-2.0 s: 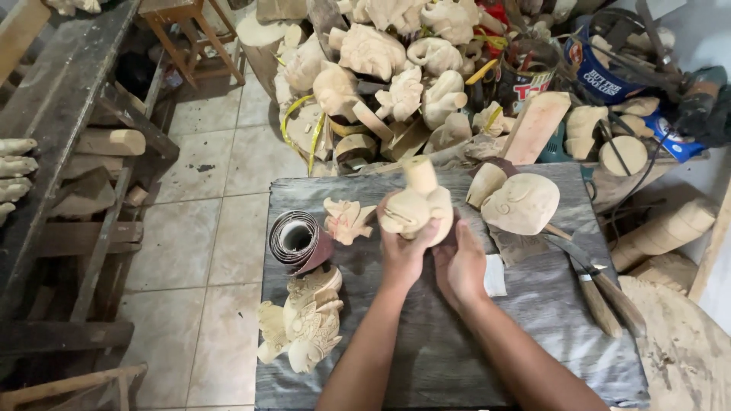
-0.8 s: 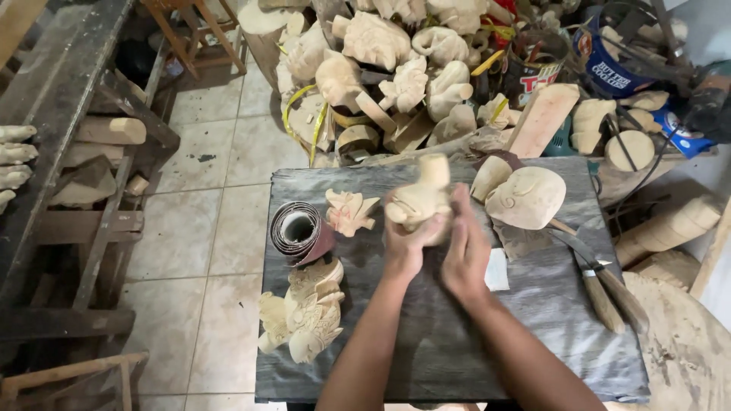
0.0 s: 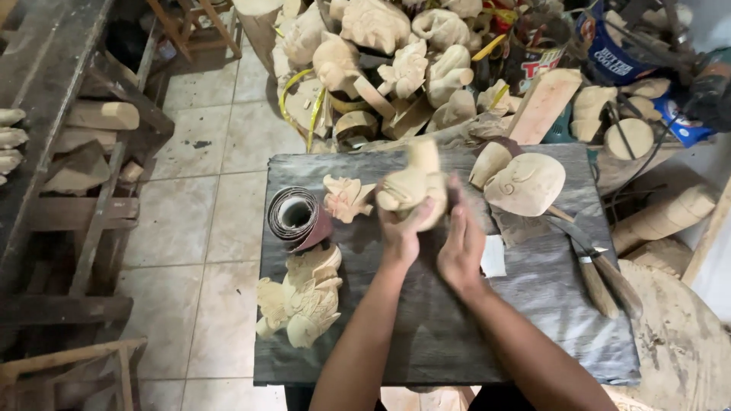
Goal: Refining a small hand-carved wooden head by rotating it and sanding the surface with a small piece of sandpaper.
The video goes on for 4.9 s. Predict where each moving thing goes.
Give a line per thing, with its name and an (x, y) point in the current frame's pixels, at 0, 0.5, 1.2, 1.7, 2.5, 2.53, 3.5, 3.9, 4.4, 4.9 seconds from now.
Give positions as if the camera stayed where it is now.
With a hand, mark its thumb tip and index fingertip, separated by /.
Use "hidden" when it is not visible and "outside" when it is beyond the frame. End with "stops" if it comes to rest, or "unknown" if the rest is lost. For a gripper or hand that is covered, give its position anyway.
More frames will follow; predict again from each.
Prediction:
carved wooden head with cylindrical neck: (413, 192) (429, 197) (417, 191) (425, 193) (432, 195) (430, 194) (413, 187) (417, 186) (431, 188) (430, 189)
small piece of maroon sandpaper: (453, 191) (467, 177) (456, 188) (459, 188) (463, 182) (462, 183) (446, 189) (447, 189) (459, 191) (461, 196)
left hand: (442, 198)/(407, 172) (455, 210)/(418, 175) (450, 205)/(409, 170) (453, 215)/(408, 177) (459, 218)/(419, 179) (458, 217)/(417, 179) (442, 202)/(396, 178) (444, 201)/(400, 178) (448, 210)/(416, 177) (442, 206)/(413, 176)
right hand: (460, 202)/(450, 176) (474, 198)/(456, 196) (463, 200)/(446, 177) (464, 196)/(449, 178) (471, 191)/(456, 177) (468, 194)/(452, 181) (450, 210)/(445, 184) (447, 207)/(454, 177) (459, 202)/(461, 171) (456, 204)/(462, 177)

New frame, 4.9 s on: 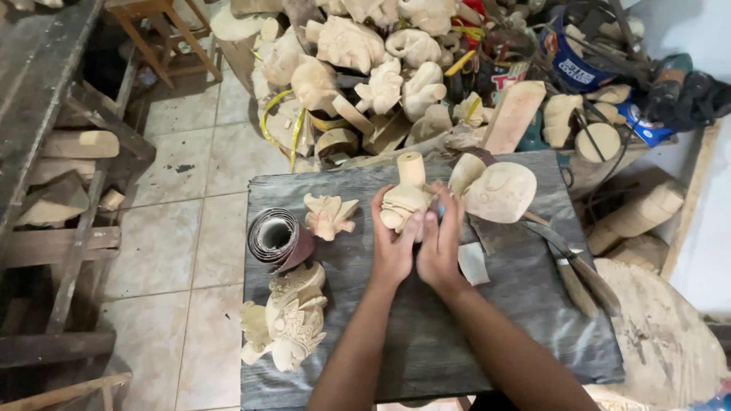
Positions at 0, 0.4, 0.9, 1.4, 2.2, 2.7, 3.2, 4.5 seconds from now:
small piece of maroon sandpaper: (436, 205) (441, 205) (441, 197) hidden hidden (437, 199) (441, 196) (445, 192)
right hand: (433, 214)/(436, 187) (438, 213)/(440, 188) (439, 211)/(446, 184) (431, 210)/(445, 177) (424, 226)/(424, 194) (440, 214)/(439, 185) (441, 209)/(441, 182) (448, 198)/(438, 183)

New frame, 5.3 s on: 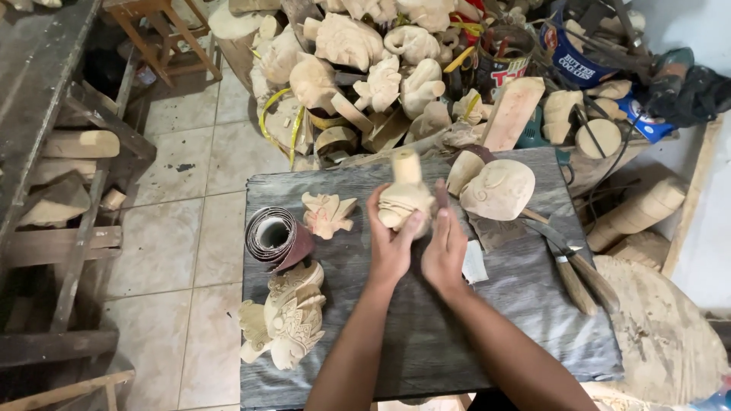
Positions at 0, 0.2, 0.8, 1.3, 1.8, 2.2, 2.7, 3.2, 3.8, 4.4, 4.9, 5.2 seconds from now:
small piece of maroon sandpaper: (441, 196) (433, 203) (434, 200) (422, 205) (431, 192) (451, 187) (444, 191) (443, 186) (439, 193) (442, 200) stops
left hand: (426, 214)/(391, 185) (421, 215)/(384, 188) (418, 216)/(382, 189) (421, 212)/(384, 187) (421, 215)/(386, 188) (409, 210)/(376, 187) (410, 208)/(378, 186) (416, 210)/(382, 185) (407, 206)/(376, 183) (422, 214)/(390, 186) (416, 213)/(387, 186) (409, 212)/(380, 186)
right hand: (445, 206)/(436, 185) (435, 210)/(429, 187) (438, 213)/(438, 184) (423, 225)/(420, 190) (434, 214)/(433, 183) (453, 202)/(450, 178) (448, 207)/(444, 179) (446, 207)/(446, 187) (450, 204)/(445, 188) (437, 199)/(438, 192) (434, 198)/(436, 191) (425, 201)/(430, 188)

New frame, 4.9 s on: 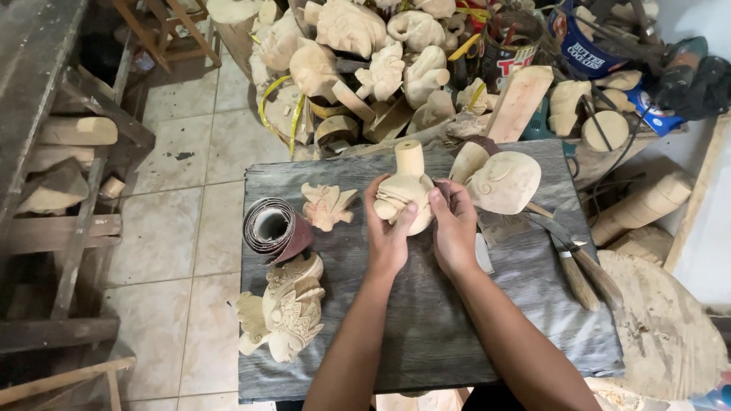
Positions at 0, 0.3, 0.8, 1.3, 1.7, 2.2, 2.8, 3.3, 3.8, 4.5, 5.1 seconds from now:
carved wooden head with cylindrical neck: (404, 195) (400, 194) (405, 196) (391, 193) (409, 190) (419, 189) (429, 189) (398, 206) (393, 202) stops
small piece of maroon sandpaper: (442, 192) (438, 191) (443, 193) (452, 191) (452, 181) (465, 177) (475, 190) (430, 214) (423, 203) (442, 196) (438, 192)
left hand: (416, 206)/(387, 178) (408, 205)/(380, 178) (414, 208)/(384, 177) (385, 206)/(359, 181) (390, 211)/(384, 172) (429, 223)/(387, 178) (400, 219)/(404, 175) (376, 203)/(388, 176) (382, 203)/(374, 173) (433, 219)/(390, 188) (431, 213)/(387, 190)
right hand: (434, 191)/(436, 183) (425, 194)/(431, 181) (437, 191)/(438, 184) (464, 186)/(460, 180) (429, 198)/(451, 164) (468, 185)/(465, 166) (445, 205)/(478, 170) (430, 224)/(424, 200) (428, 225)/(418, 190) (457, 207)/(435, 183) (439, 206)/(434, 178)

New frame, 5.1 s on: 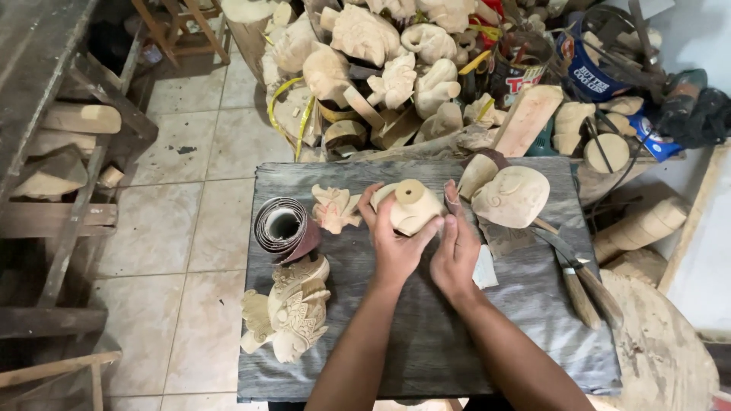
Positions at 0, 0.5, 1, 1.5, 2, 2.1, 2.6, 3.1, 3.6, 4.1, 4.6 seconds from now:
small piece of maroon sandpaper: (452, 201) (456, 197) (443, 201) (444, 202) (446, 199) (441, 208) (447, 198) (437, 216) (445, 204) (446, 202) (445, 213)
left hand: (444, 222)/(402, 196) (442, 218)/(400, 194) (432, 216)/(389, 192) (431, 215)/(387, 192) (441, 220)/(394, 197) (432, 214)/(386, 192) (441, 223)/(397, 198) (425, 212)/(380, 190) (439, 218)/(395, 197) (438, 219)/(396, 195) (432, 217)/(392, 193)
right hand: (453, 215)/(449, 187) (461, 207)/(449, 187) (444, 214)/(431, 195) (447, 213)/(433, 195) (443, 201)/(422, 201) (440, 207)/(422, 203) (453, 199)/(429, 202) (444, 206)/(420, 225) (452, 213)/(433, 232) (454, 209)/(437, 233) (445, 203)/(430, 230)

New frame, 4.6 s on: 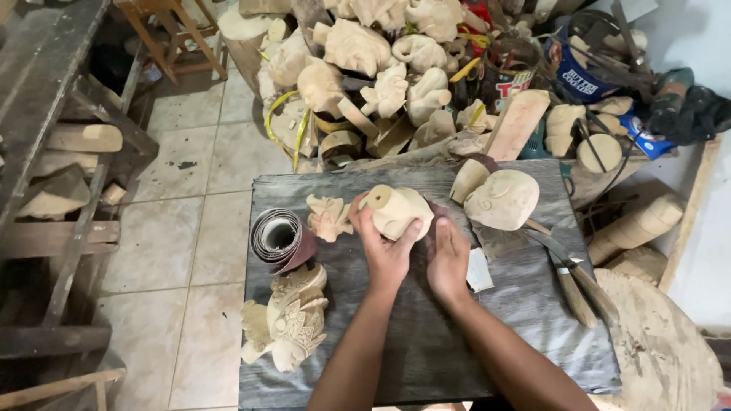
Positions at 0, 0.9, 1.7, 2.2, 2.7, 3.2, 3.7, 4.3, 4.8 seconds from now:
carved wooden head with cylindrical neck: (399, 212) (395, 213) (420, 210) (408, 200) (406, 198) (406, 200) (404, 199) (413, 202) (406, 198)
small piece of maroon sandpaper: (436, 218) (433, 221) (461, 202) (446, 196) (442, 199) (442, 193) (442, 197) (452, 193) (448, 202)
left hand: (423, 223)/(383, 201) (422, 222)/(378, 200) (444, 243)/(404, 194) (427, 215)/(380, 193) (429, 212)/(390, 195) (429, 212)/(389, 196) (427, 213)/(384, 195) (434, 218)/(390, 196) (427, 211)/(384, 193)
right hand: (436, 208)/(422, 235) (439, 231)/(424, 245) (465, 201)/(442, 211) (448, 215)/(443, 186) (440, 221)/(446, 189) (442, 213)/(445, 184) (444, 214)/(443, 187) (456, 196)/(437, 203) (452, 204)/(436, 199)

